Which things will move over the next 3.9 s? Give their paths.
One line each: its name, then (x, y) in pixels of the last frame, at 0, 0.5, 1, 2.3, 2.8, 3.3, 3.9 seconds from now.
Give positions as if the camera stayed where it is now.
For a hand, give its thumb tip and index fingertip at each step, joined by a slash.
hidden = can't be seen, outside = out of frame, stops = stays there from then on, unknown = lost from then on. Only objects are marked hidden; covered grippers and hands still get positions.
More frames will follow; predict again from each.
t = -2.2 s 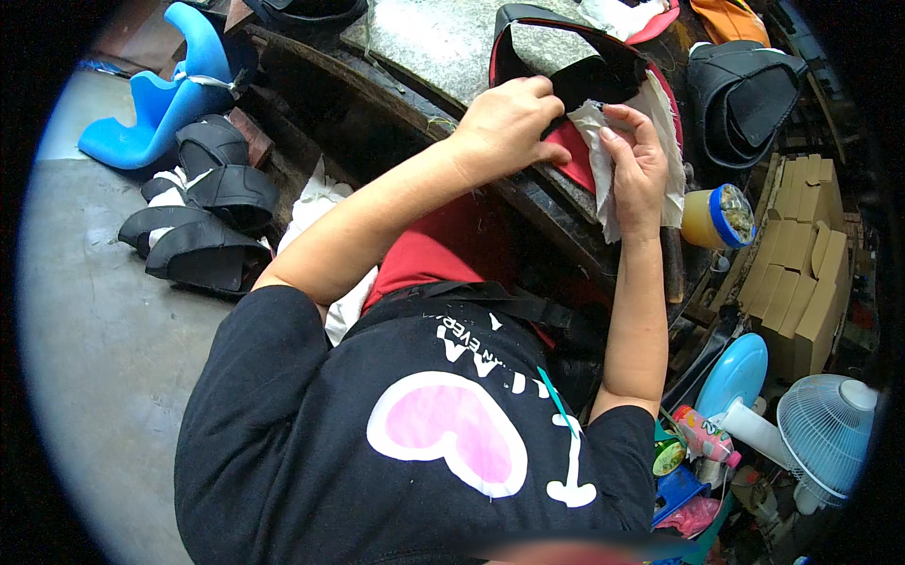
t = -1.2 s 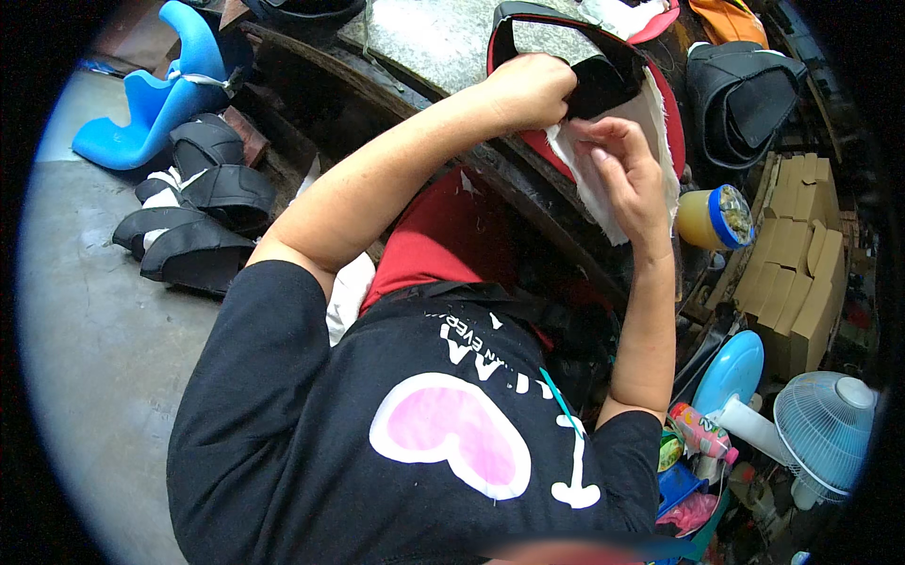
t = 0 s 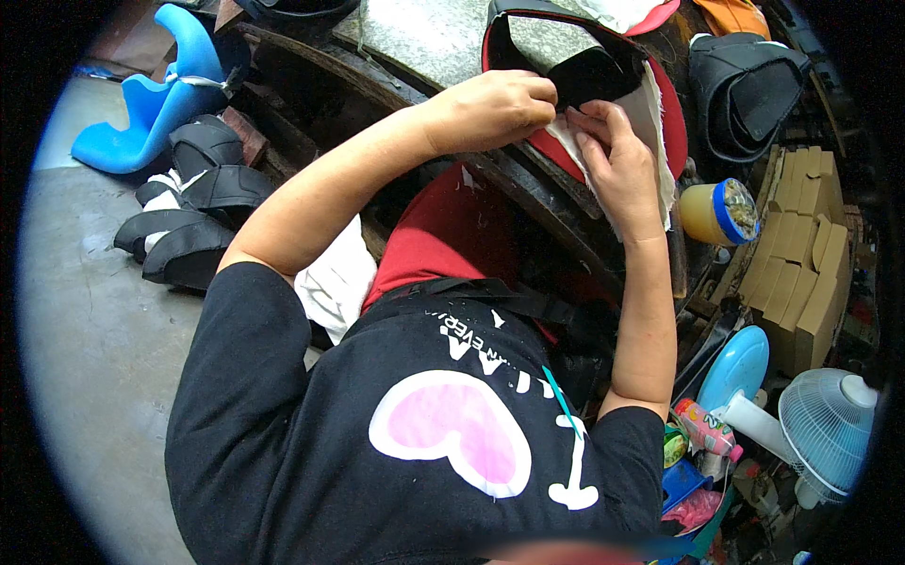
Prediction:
black and red shoe upper with white lining: (591, 88) (584, 95) (584, 95) (590, 106) (597, 77) (597, 77) (574, 94)
left hand: (529, 129)/(541, 120) (520, 132)/(526, 120) (526, 117)/(550, 100) (552, 120)/(566, 103) (729, 235)/(756, 203) (738, 233)/(748, 179) (539, 98)/(543, 88)
right hand: (582, 133)/(586, 110) (571, 158)/(558, 129) (550, 176)/(541, 136) (658, 175)/(653, 151) (759, 291)/(765, 267) (743, 261)/(744, 235) (591, 155)/(566, 117)

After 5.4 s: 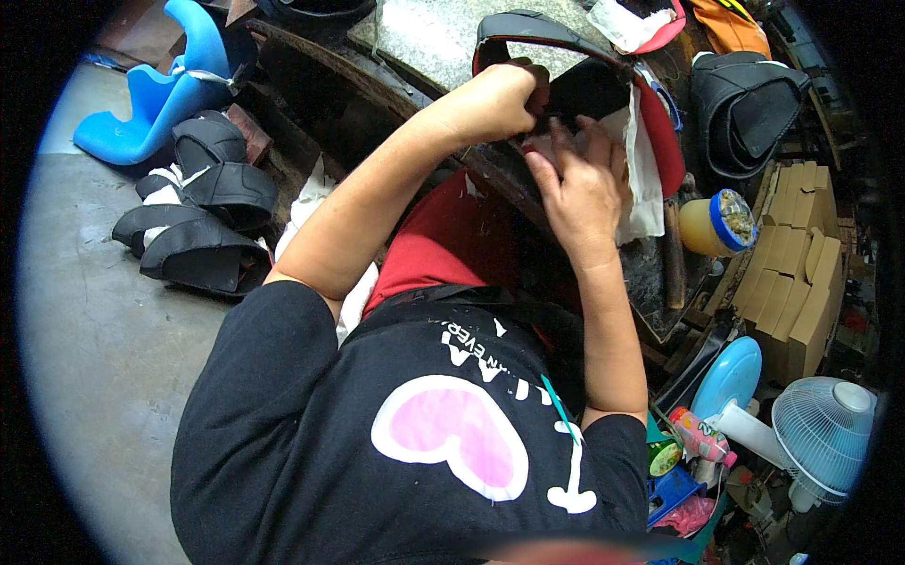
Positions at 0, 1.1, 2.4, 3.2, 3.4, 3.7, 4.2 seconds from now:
black and red shoe upper with white lining: (587, 106) (587, 105) (586, 104) (601, 100) (571, 42) outside outside
black and red shoe upper with white lining: (314, 8) (314, 8) (314, 8) (314, 8) (314, 8) (314, 8) outside
left hand: (527, 117)/(534, 105) (528, 112)/(546, 92) (533, 113)/(549, 93) (542, 75)/(559, 51) (529, 77)/(531, 36) (514, 73)/(511, 20) outside
right hand: (526, 158)/(546, 128) (581, 162)/(573, 143) (530, 172)/(542, 145) (642, 135)/(676, 90) (629, 68)/(659, 34) (590, 17)/outside (622, 161)/(667, 108)

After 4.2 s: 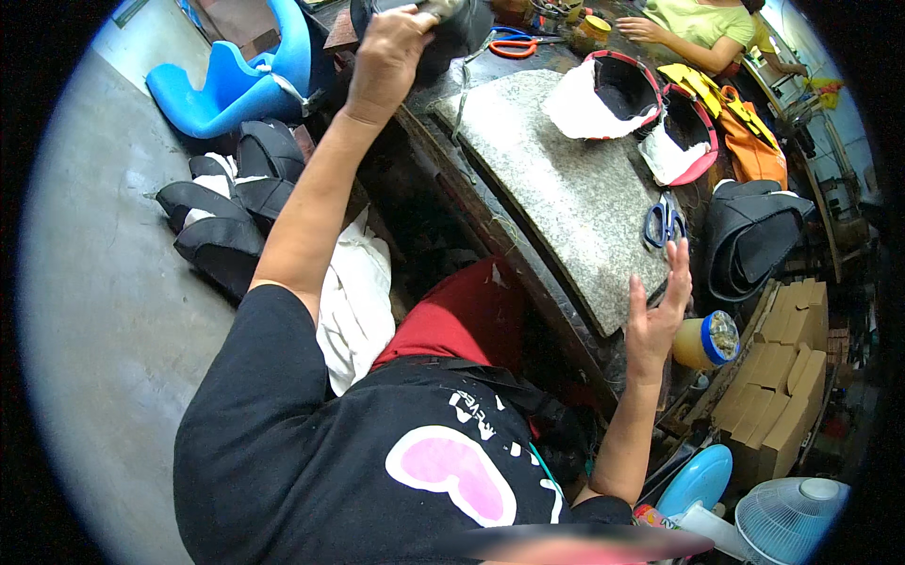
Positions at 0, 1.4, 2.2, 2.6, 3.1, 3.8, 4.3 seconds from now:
black and red shoe upper with white lining: (431, 21) (598, 263) (564, 254) (559, 257) (573, 261) (574, 275) (583, 278)
left hand: (429, 33)/(437, 17) (535, 412)/(546, 420) (596, 256)/(615, 230) (581, 259)/(608, 214) (591, 250)/(620, 222) (577, 328)/(623, 248) (527, 400)/(562, 362)
right hand: (635, 280)/(682, 240) (645, 275)/(694, 256) (612, 255)/(621, 242) (609, 247)/(612, 242) (622, 295)/(639, 297) (606, 281)/(623, 277) (612, 279)/(620, 280)

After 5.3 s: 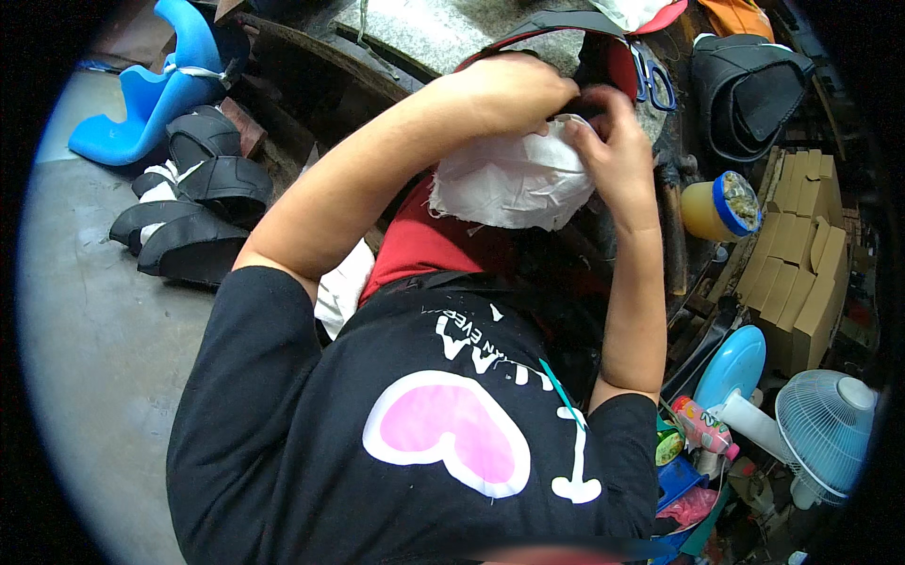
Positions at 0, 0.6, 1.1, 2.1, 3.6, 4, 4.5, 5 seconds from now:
black and red shoe upper with white lining: (544, 124) (532, 142) (533, 135) (536, 141) (540, 145) stops
left hand: (545, 128)/(559, 99) (538, 127)/(549, 100) (546, 146)/(560, 102) (547, 150)/(549, 127) (552, 154)/(554, 123) (554, 156)/(557, 120) (550, 160)/(561, 139) (552, 154)/(555, 133)
right hand: (567, 118)/(584, 89) (537, 245)/(586, 179) (587, 164)/(586, 136) (621, 158)/(617, 149) (563, 148)/(578, 120) (576, 140)/(601, 133) (603, 144)/(620, 126) (591, 162)/(593, 149)

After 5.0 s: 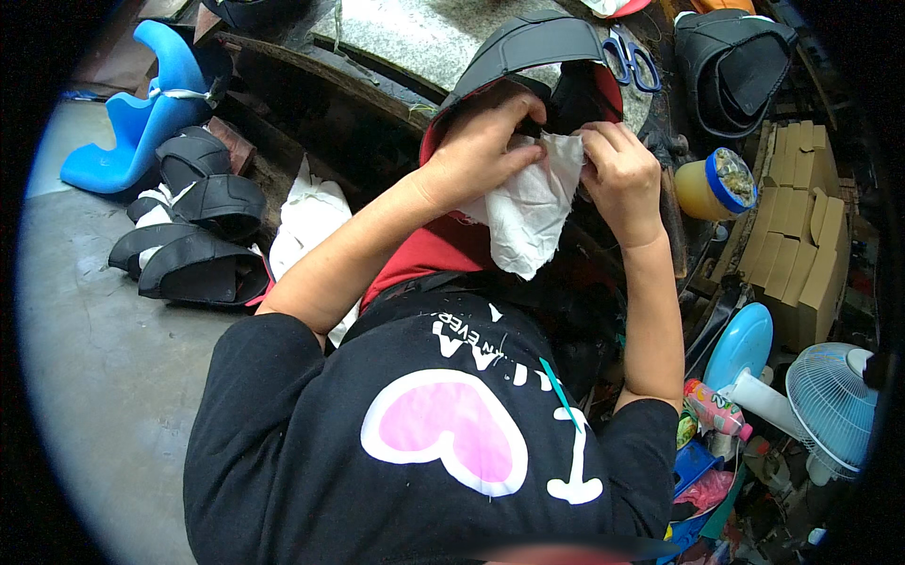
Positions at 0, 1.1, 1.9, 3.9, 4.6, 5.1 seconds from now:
black and red shoe upper with white lining: (530, 137) (540, 133) (568, 110) (544, 116) (557, 110) (550, 121)
left hand: (538, 146)/(539, 125) (552, 127)/(579, 109) (562, 114)/(600, 111) (514, 131)/(528, 114) (503, 116)/(509, 104) (480, 147)/(538, 126)
right hand: (579, 150)/(580, 138) (584, 140)/(607, 121) (613, 108)/(625, 84) (558, 142)/(554, 97) (548, 157)/(561, 97) (538, 189)/(533, 133)

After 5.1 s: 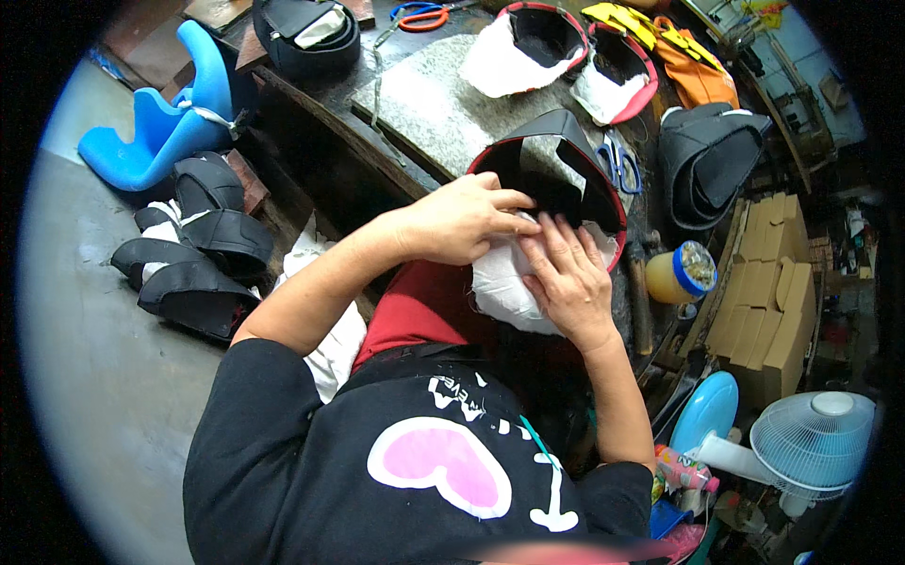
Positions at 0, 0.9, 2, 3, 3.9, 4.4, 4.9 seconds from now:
left hand: (485, 236)/(535, 223) (532, 217)/(556, 217) (500, 221)/(512, 215) (545, 230)/(548, 192) (525, 236)/(536, 222) (513, 232)/(516, 223) (511, 225)/(524, 216)
right hand: (528, 277)/(530, 229) (518, 325)/(507, 291) (541, 257)/(544, 229) (568, 228)/(563, 232) (529, 261)/(552, 232) (550, 258)/(546, 221) (585, 183)/(609, 141)

